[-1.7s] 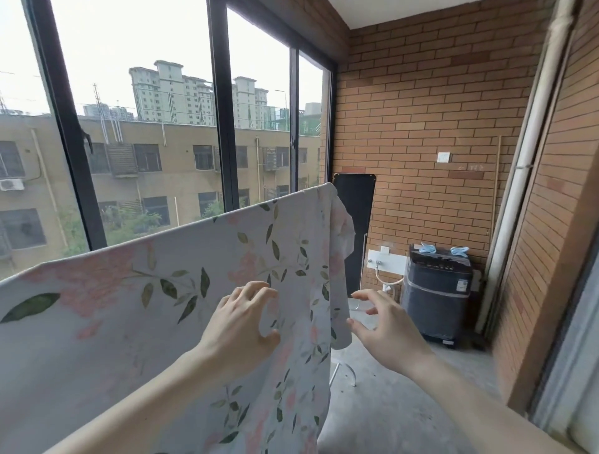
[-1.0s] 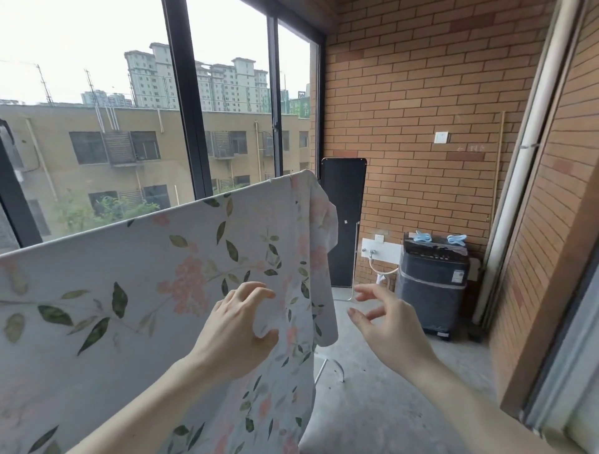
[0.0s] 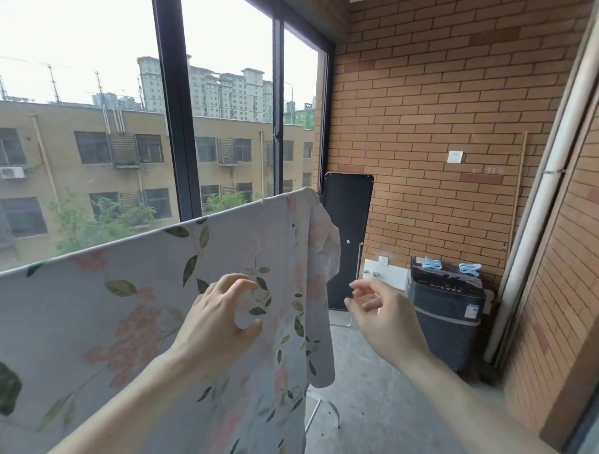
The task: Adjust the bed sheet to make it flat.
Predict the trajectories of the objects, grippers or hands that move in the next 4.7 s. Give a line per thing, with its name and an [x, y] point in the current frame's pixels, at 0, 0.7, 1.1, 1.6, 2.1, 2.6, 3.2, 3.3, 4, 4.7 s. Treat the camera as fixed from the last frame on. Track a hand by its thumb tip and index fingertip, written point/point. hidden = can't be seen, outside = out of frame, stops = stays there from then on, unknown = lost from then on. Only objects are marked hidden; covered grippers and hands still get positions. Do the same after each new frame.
floral bed sheet: [164, 328] [164, 328] [164, 328] [164, 328] [253, 342] [246, 337] [238, 337] [235, 336] [245, 334] [266, 352]
left hand: [262, 320]/[258, 286] [262, 303]/[257, 271] [251, 277]/[247, 245] [254, 281]/[251, 247] [225, 262]/[218, 249] [218, 251]/[211, 258] [217, 252]/[206, 260] [216, 252]/[205, 260] [216, 253]/[209, 260] [258, 250]/[252, 258]
right hand: [347, 301]/[351, 291] [359, 283]/[362, 275] [342, 268]/[346, 253] [337, 273]/[341, 247] [307, 259]/[312, 227] [278, 251]/[277, 219] [278, 242]/[274, 237] [280, 241]/[272, 240] [290, 239]/[277, 239] [324, 241]/[319, 242]

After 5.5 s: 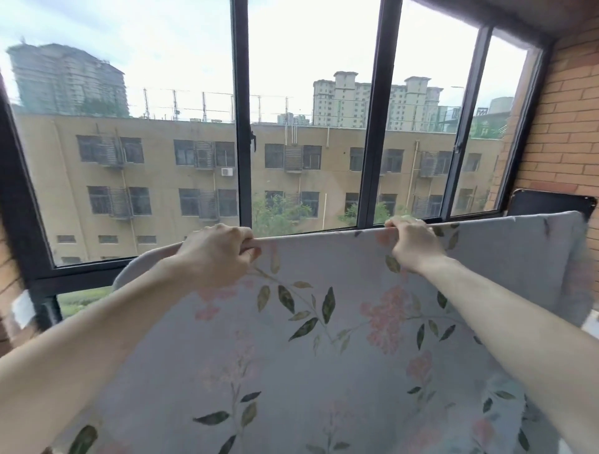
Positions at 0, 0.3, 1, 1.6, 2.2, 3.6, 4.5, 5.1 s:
floral bed sheet: [351, 337] [333, 369] [213, 366] [199, 367] [251, 367] [337, 336] [337, 336] [546, 265]
left hand: [263, 244]/[253, 251] [226, 249]/[231, 248] [118, 265]/[133, 263] [97, 307]/[110, 305] [100, 292]/[108, 268] [506, 298]/[511, 285] [545, 236]/[534, 213] [551, 211]/[534, 217]
right hand: [408, 244]/[391, 229] [290, 259]/[270, 232] [108, 325]/[138, 298] [89, 361]/[87, 365] [197, 412]/[200, 411] [597, 333]/[598, 316] outside [571, 223]/[561, 214]

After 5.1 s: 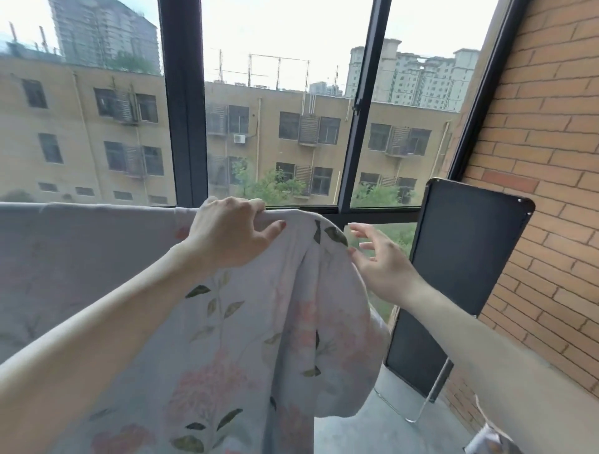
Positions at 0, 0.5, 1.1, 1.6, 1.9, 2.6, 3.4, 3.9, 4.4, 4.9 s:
floral bed sheet: [206, 337] [262, 313] [317, 296] [333, 273] [340, 260] [328, 288] [357, 313] [361, 303] [344, 306] [297, 331]
white metal drying rack: hidden hidden hidden hidden hidden hidden [406, 241] [414, 263] [420, 280] [426, 295]
left hand: [283, 215]/[255, 224] [285, 199]/[266, 223] [316, 209]/[298, 223] [307, 210]/[292, 220] [319, 216]/[302, 219] [332, 260]/[327, 263] [364, 282]/[351, 280] [355, 272]/[354, 274] [348, 267]/[354, 267] [349, 227]/[333, 219]
right hand: [349, 245]/[347, 223] [330, 241]/[321, 244] [327, 257]/[325, 266] [306, 241]/[305, 244] [272, 203]/[260, 205] [272, 239]/[246, 242] [307, 258]/[290, 258] [306, 221]/[300, 244] [329, 307]/[323, 326] [303, 304]/[307, 309]

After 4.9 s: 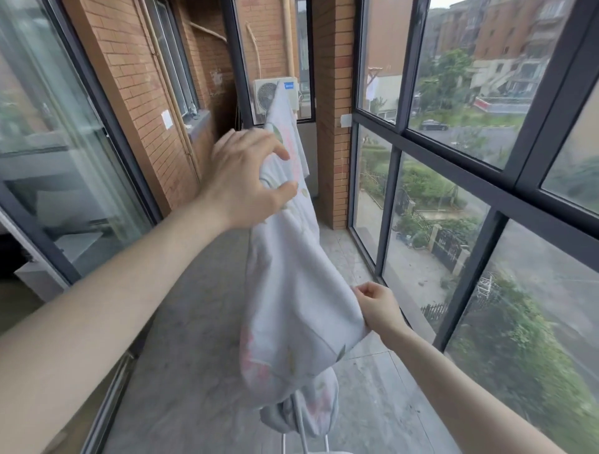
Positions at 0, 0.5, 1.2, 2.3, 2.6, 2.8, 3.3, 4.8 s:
floral bed sheet: [292, 267] [305, 266] [299, 252] [285, 281] [283, 274] [289, 266] [294, 266] [284, 265]
left hand: [291, 184]/[284, 160] [310, 178]/[299, 183] [306, 163]/[312, 159] [249, 210]/[257, 203] [247, 190]/[246, 194] [250, 148]/[250, 153] [298, 155]/[298, 155] [303, 163]/[296, 168]
right hand: [349, 290]/[351, 301] [359, 303]/[356, 310] [367, 357]/[369, 361] [298, 252]/[302, 231] [302, 247]/[304, 256] [329, 237]/[329, 250] [325, 256]/[327, 266] [315, 254]/[316, 265]

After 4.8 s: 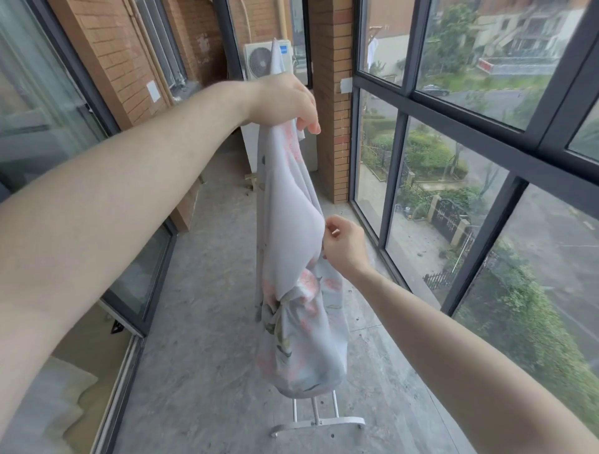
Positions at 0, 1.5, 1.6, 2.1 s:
floral bed sheet: [293, 243] [267, 240] [273, 244] [263, 251]
left hand: [312, 124]/[302, 133] [294, 111]/[278, 121] [294, 117]/[275, 120] [285, 116]/[270, 122]
right hand: [324, 230]/[326, 242] [337, 341]/[331, 352] [359, 331]/[354, 340] [272, 342]/[295, 343]

